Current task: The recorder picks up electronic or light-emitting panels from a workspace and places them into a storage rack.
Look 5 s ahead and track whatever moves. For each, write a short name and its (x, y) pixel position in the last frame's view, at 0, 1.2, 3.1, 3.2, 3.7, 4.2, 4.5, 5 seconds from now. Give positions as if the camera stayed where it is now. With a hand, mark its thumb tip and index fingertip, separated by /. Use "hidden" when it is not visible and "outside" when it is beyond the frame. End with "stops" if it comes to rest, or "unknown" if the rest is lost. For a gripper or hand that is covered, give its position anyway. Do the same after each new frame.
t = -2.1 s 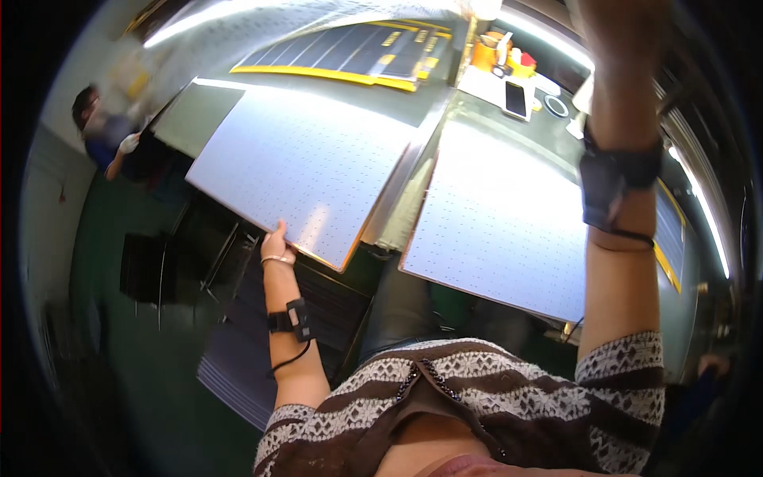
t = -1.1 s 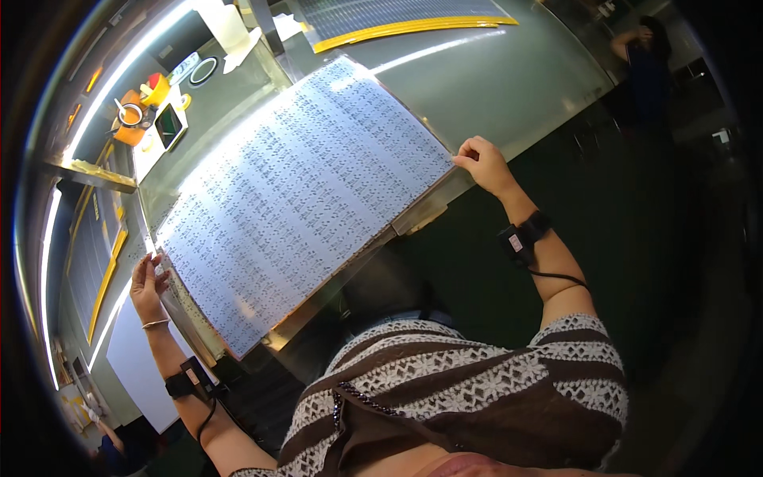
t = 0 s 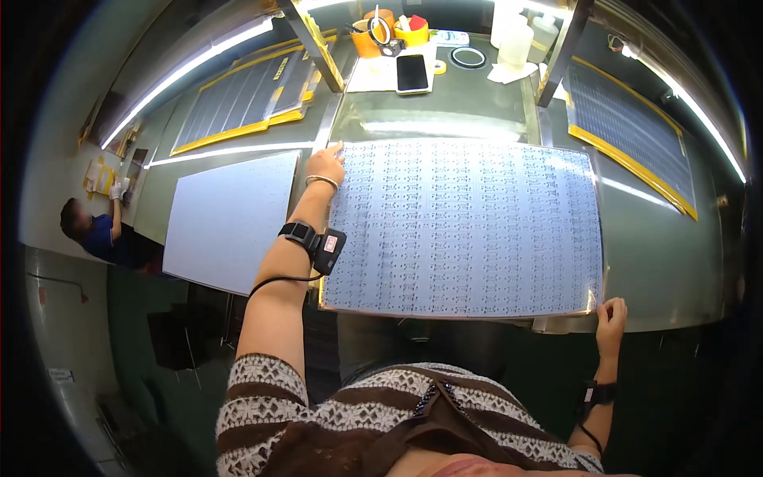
white perforated panel with copper edges: (227, 221) (227, 221) (156, 214) (186, 216) (246, 244) (252, 231) (212, 247) (212, 247)
white perforated panel with copper edges: (463, 229) (476, 226) (464, 276) stops
clear film with bold black pattern: (463, 229) (479, 228) hidden hidden hidden hidden hidden hidden
clear film with fine black pattern: hidden hidden hidden (175, 228) (234, 255) (124, 225) (395, 280) (467, 281)
left hand: (342, 158)/(340, 141) (342, 197)/(322, 177) (178, 298)/(191, 275) (161, 315)/(181, 263) (227, 320)/(240, 285) (225, 284)/(225, 284) (203, 223)/(246, 215) (312, 167)/(320, 161)
right hand: (603, 306)/(608, 312) (612, 315)/(612, 289) (156, 197)/(154, 175) (209, 295)/(179, 284) (290, 311)/(283, 315) unknown

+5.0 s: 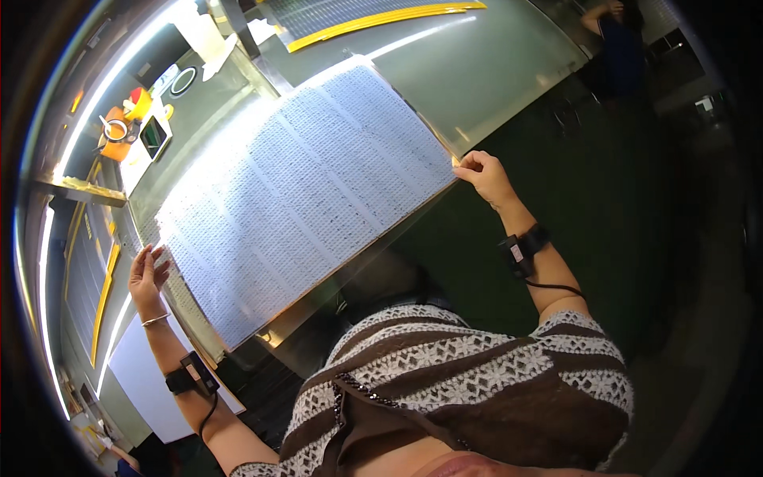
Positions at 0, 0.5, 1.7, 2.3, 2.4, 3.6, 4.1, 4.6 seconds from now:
white perforated panel with copper edges: (149, 376) (149, 376) (149, 376) (149, 376) (149, 376) (149, 376) (174, 348) outside
white perforated panel with copper edges: (304, 197) (304, 197) (304, 197) (304, 197) (294, 209) hidden hidden hidden
right hand: (456, 172)/(464, 170) (456, 172)/(467, 173) (397, 71)/(383, 56) (474, 152)/(458, 130) (497, 185)/(483, 168) unknown

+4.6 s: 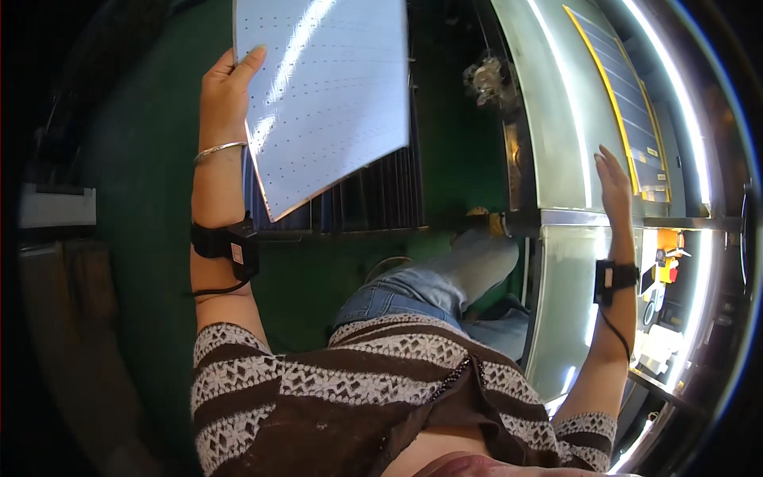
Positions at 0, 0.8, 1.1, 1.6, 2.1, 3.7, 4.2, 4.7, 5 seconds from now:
white perforated panel with copper edges: (328, 95) (333, 147) (336, 158) (345, 147) (349, 143) hidden hidden hidden hidden
white perforated panel with copper edges: hidden hidden hidden hidden hidden hidden (331, 154) (326, 147) (318, 117)
left hand: (263, 47)/(270, 44) (328, 164)/(326, 154) (335, 176)/(332, 167) (342, 171)/(339, 159) (346, 164)/(342, 154) (336, 168)/(332, 149) (339, 157)/(335, 156) (326, 137)/(323, 141) (314, 23)/(308, 35)
right hand: (600, 161)/(602, 148) (573, 180)/(586, 168) stops

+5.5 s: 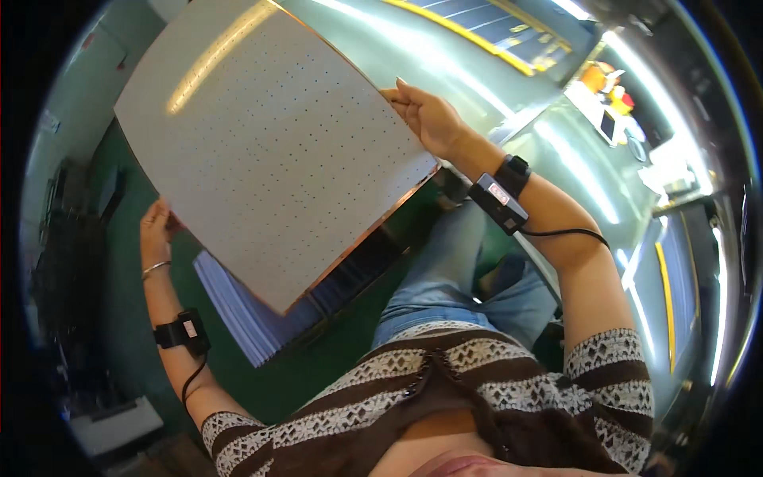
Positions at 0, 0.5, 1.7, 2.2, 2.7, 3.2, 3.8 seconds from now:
white perforated panel with copper edges: (274, 149) (469, 133) (570, 131) (552, 244) (577, 253) stops
white perforated panel with copper edges: hidden hidden hidden outside outside outside (371, 35)
clear film with bold black pattern: hidden hidden hidden hidden hidden outside (375, 24)
left hand: (158, 199)/(169, 202) (302, 106)/(318, 112) (491, 6)/(483, 21) (531, 156)/(530, 118) (498, 219)/(509, 175) (361, 89)/(391, 88) (266, 36)/(335, 22)
right hand: (398, 82)/(369, 100) (615, 131)/(592, 124) (580, 265)/(566, 275) (527, 310)/(509, 319) outside (562, 15)/(552, 5) (426, 130)/(405, 81)

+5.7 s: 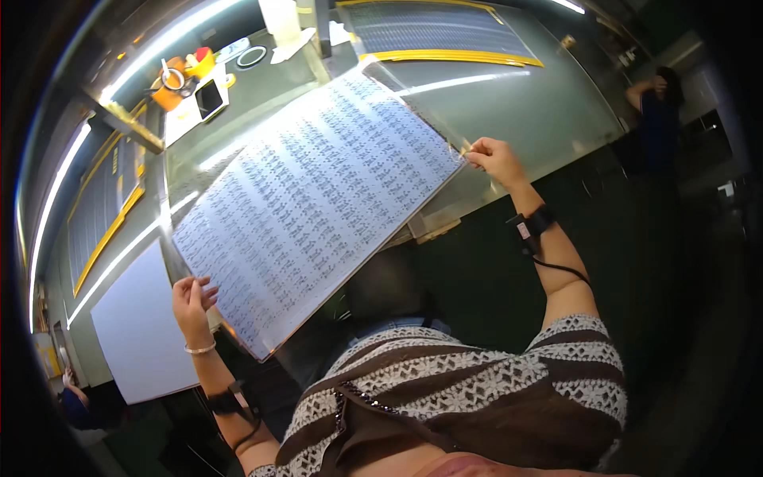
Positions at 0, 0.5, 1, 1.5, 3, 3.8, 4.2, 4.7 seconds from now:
white perforated panel with copper edges: (316, 209) (316, 209) (316, 209) (316, 209) (319, 205) (237, 287) (333, 182) (341, 207)
white perforated panel with copper edges: (141, 328) (141, 328) (141, 328) (141, 328) (141, 328) (141, 328) (150, 320) (82, 329)
left hand: (194, 279)/(195, 274) (196, 299)/(195, 296) (190, 236)/(172, 230) (186, 240)/(176, 226) (202, 259)/(176, 257) (153, 386)/(172, 383) (185, 360)/(182, 354) (150, 379)/(143, 352)
right hand: (465, 152)/(467, 151) (459, 153)/(468, 153) (487, 162)/(496, 162) (488, 160)/(498, 160) (506, 178)/(488, 158) (390, 86)/(371, 86) (346, 80)/(346, 78) (49, 254)/(50, 243)

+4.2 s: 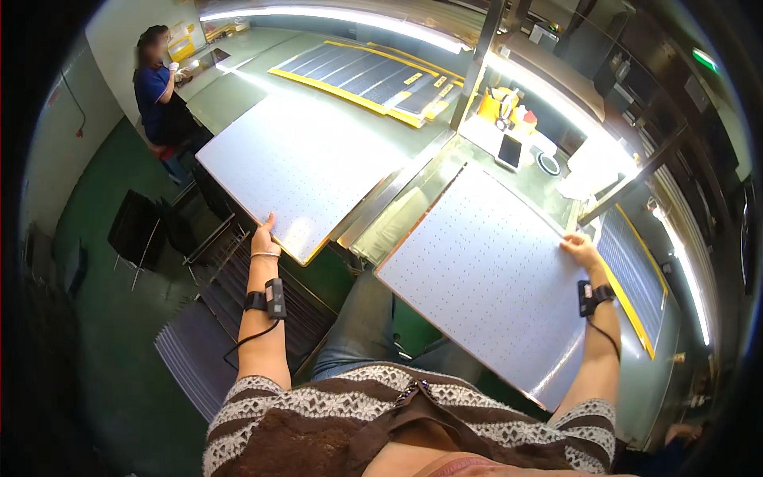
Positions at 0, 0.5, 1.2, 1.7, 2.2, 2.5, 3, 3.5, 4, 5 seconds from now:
white perforated panel with copper edges: (489, 280) (488, 299) stops
white perforated panel with copper edges: (298, 167) (319, 98) (299, 193) (305, 181) (310, 166) stops
clear film with fine black pattern: hidden hidden (302, 194) (324, 57) (489, 245) (479, 306) (472, 297) (478, 298) (472, 303) (472, 313)
left hand: (271, 213)/(272, 208) (267, 183)/(281, 169) (237, 239)/(271, 220) (274, 218)/(282, 217) (304, 143)/(331, 167) (396, 199)/(397, 200) unknown
right hand: (560, 243)/(560, 241) (437, 72)/(427, 65) (317, 294)/(309, 284) outside (588, 337)/(592, 329) (539, 409)/(539, 408) (522, 409)/(523, 415) (524, 409)/(526, 415) (525, 431)/(527, 437) (586, 334)/(592, 321)

